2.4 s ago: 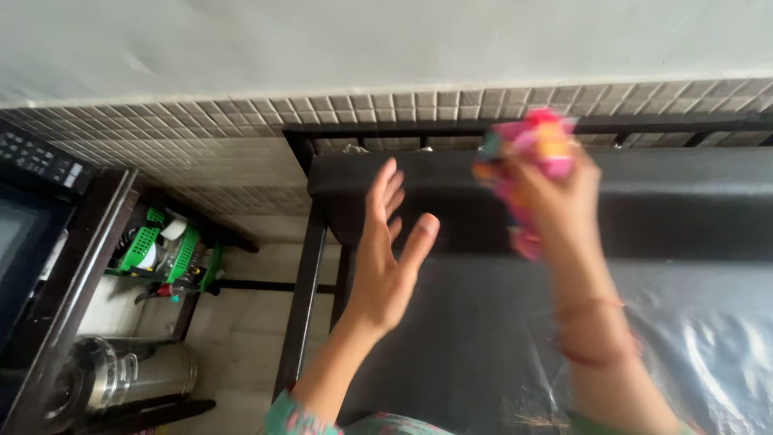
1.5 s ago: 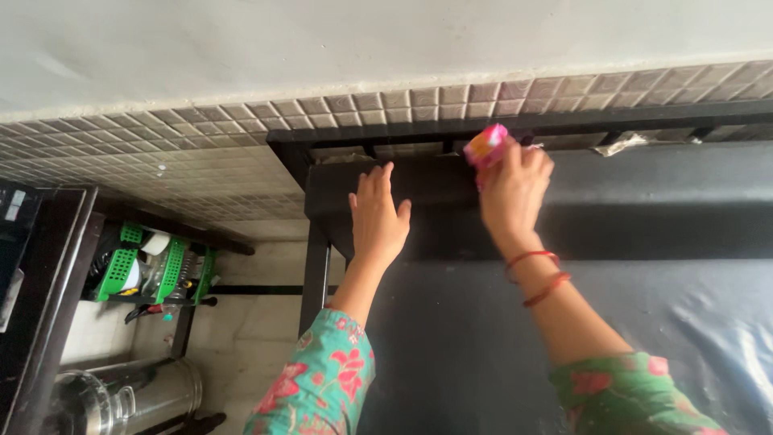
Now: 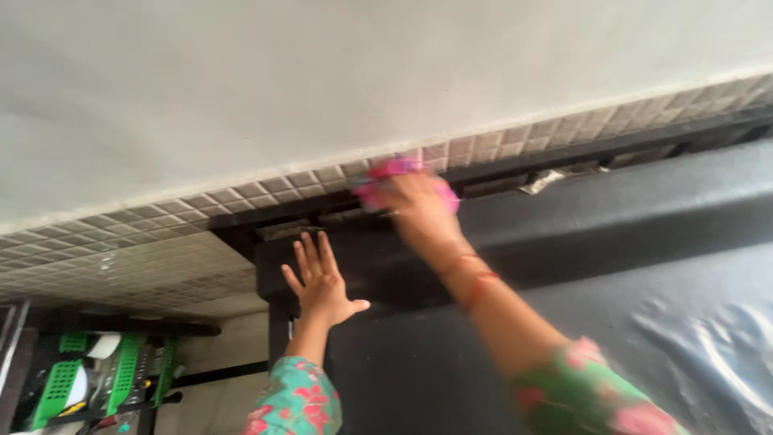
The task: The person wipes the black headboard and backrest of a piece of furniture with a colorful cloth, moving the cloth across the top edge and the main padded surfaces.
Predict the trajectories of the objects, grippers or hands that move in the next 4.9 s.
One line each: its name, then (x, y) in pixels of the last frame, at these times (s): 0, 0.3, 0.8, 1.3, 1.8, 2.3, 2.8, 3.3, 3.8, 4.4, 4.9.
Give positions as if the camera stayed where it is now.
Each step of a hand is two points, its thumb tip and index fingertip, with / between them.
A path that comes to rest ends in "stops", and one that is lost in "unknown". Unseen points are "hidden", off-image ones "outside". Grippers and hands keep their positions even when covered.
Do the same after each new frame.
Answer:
pink multicolored cloth: (401, 181) (461, 178) (354, 190) (211, 256) (233, 198) (195, 211) (307, 169) (321, 222) (329, 228) (461, 196) (245, 198)
left hand: (369, 306)/(318, 233) (376, 303)/(325, 233) (364, 283)/(322, 233) (219, 288)/(200, 277) (262, 207)/(231, 196) (213, 201)/(207, 178) (323, 202)/(317, 164) (344, 234)/(328, 200) (285, 261)/(263, 238) (318, 244)/(306, 220) (296, 253)/(283, 231)
right hand: (396, 205)/(377, 190) (437, 198)/(427, 174) (357, 220)/(335, 197) (213, 267)/(189, 254) (353, 212)/(350, 189) (370, 235)/(361, 225) (374, 237)/(367, 224) (357, 218)/(353, 206) (346, 235)/(351, 213) (430, 213)/(449, 200) (258, 220)/(230, 204)

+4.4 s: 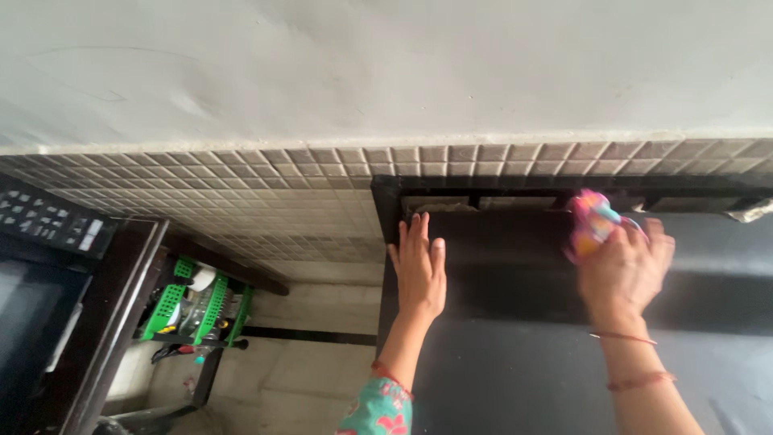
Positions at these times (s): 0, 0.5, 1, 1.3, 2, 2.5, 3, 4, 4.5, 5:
pink multicolored cloth: (594, 222) (387, 183) (575, 213) (477, 204) (585, 213) (748, 229) (545, 233) (715, 236) (767, 238) (712, 161)
left hand: (432, 241)/(420, 217) (407, 246)/(385, 224) (452, 248)/(425, 213) (479, 255)/(457, 211) (527, 234)/(532, 211) (480, 210)/(492, 194) (483, 199)/(491, 185) (502, 201)/(499, 195) (582, 184)/(566, 166) (539, 153)/(542, 154)
right hand: (556, 232)/(580, 224) (392, 207)/(374, 186) (566, 219)/(565, 208) (483, 240)/(474, 210) (583, 238)/(571, 213) (720, 237)/(724, 212) (563, 257)/(548, 239) (697, 273)/(702, 240) outside/(763, 241) (709, 187)/(706, 159)

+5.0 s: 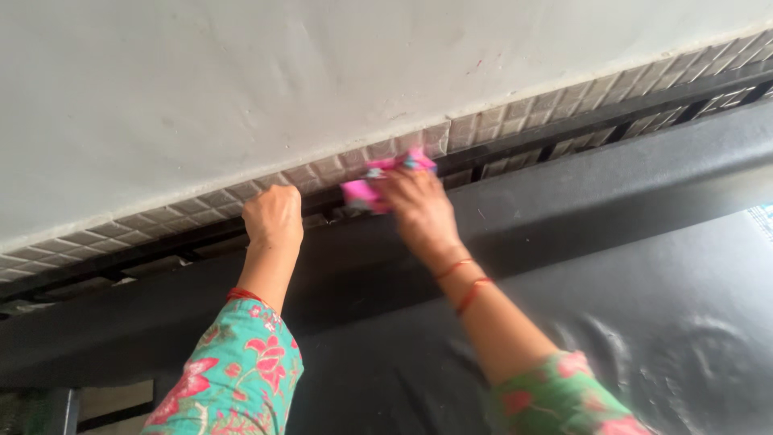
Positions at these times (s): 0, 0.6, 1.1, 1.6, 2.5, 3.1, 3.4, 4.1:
pink multicolored cloth: (384, 181) (374, 173) (402, 184) (576, 169) (427, 199) (527, 134) (485, 138) (557, 114)
left hand: (282, 218)/(286, 217) (257, 220)/(257, 217) (275, 206)/(281, 207) (282, 210)/(289, 210) (352, 180)/(353, 184) (379, 183)/(372, 188) (361, 186)/(356, 190) (373, 187)/(367, 189)
right hand: (395, 201)/(378, 181) (388, 191)/(367, 175) (414, 224)/(402, 194) (551, 198)/(553, 173) (439, 235)/(423, 228) (521, 177)/(513, 159) (491, 166)/(477, 149) (549, 150)/(538, 123)

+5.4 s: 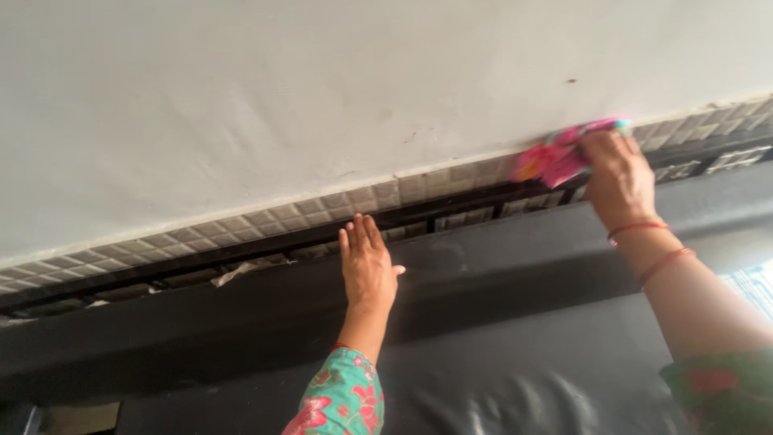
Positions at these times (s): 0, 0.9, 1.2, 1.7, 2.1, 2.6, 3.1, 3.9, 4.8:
pink multicolored cloth: (565, 152) (753, 178) (587, 141) outside (607, 118) (612, 149) outside outside (680, 182)
left hand: (403, 267)/(365, 215) (516, 191)/(501, 188) (495, 187)/(494, 193) (484, 192)/(477, 198) (486, 197)/(477, 202) (485, 196)/(479, 200) (484, 196)/(484, 198) (499, 195)/(503, 197) (510, 192)/(507, 197)
right hand: (597, 161)/(579, 140) (725, 205)/(721, 186) (584, 180)/(577, 157) (737, 118)/(745, 91) (610, 156)/(593, 150) (604, 187)/(604, 162) outside outside (675, 219)/(673, 192)

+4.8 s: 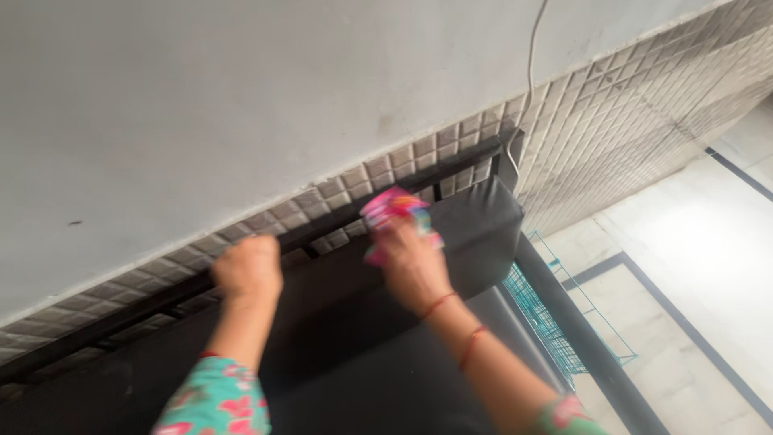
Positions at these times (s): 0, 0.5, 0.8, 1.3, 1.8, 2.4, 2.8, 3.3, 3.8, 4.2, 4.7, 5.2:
pink multicolored cloth: (396, 217) (519, 179) (394, 180) (525, 122) (536, 118) (408, 141) (540, 78) (379, 177) (395, 181) (478, 174) (535, 275) (485, 199)
left hand: (257, 249)/(259, 254) (328, 230)/(313, 231) (315, 233)/(314, 237) (318, 235)/(310, 240) (317, 236)/(310, 239) (308, 234)/(306, 237) (309, 236)/(306, 236) (304, 239)/(308, 235) (315, 232)/(311, 235) (310, 224)/(305, 227) (375, 234)/(357, 203) (476, 250)/(464, 189)
right hand: (400, 252)/(391, 228) (519, 193)/(514, 175) (397, 213)/(377, 193) (520, 153)/(504, 130) (530, 136)/(537, 108) (398, 181)/(386, 149) (504, 119)/(506, 89) (389, 210)/(368, 191) (423, 220)/(407, 198) (485, 213)/(479, 189) (545, 292)/(543, 273) (494, 234)/(486, 211)

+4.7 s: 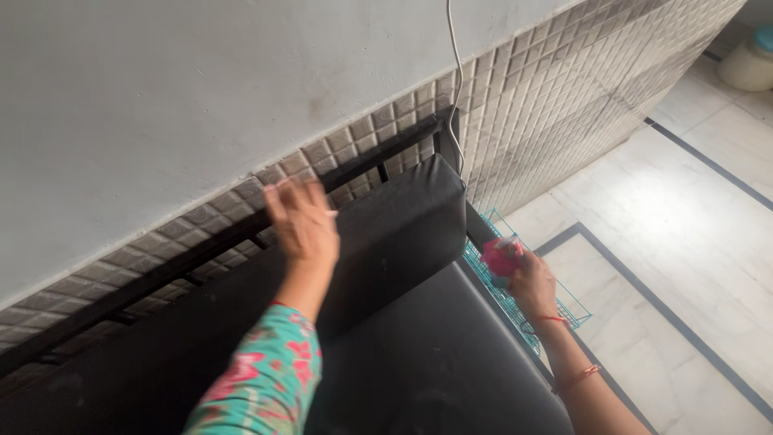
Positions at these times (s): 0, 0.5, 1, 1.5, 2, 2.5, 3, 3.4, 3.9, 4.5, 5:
pink multicolored cloth: (502, 256) (448, 182) (430, 176) (421, 152) (415, 144) (422, 172) (454, 199) (479, 187) (450, 203) (452, 204) (476, 237)
left hand: (334, 225)/(312, 195) (438, 235)/(422, 173) (430, 232)/(419, 175) (424, 238)/(411, 183) (427, 237)/(414, 182) (429, 235)/(415, 181) (424, 234)/(409, 180) (427, 232)/(413, 179) stops
right hand: (512, 273)/(510, 254) (459, 218)/(450, 194) (441, 198)/(430, 188) (442, 185)/(443, 165) (430, 170)/(435, 152) (435, 194)/(433, 176) (453, 211)/(449, 200) (464, 224)/(455, 211) (452, 215)/(447, 206) (456, 238)/(446, 218) (479, 271)/(467, 246)

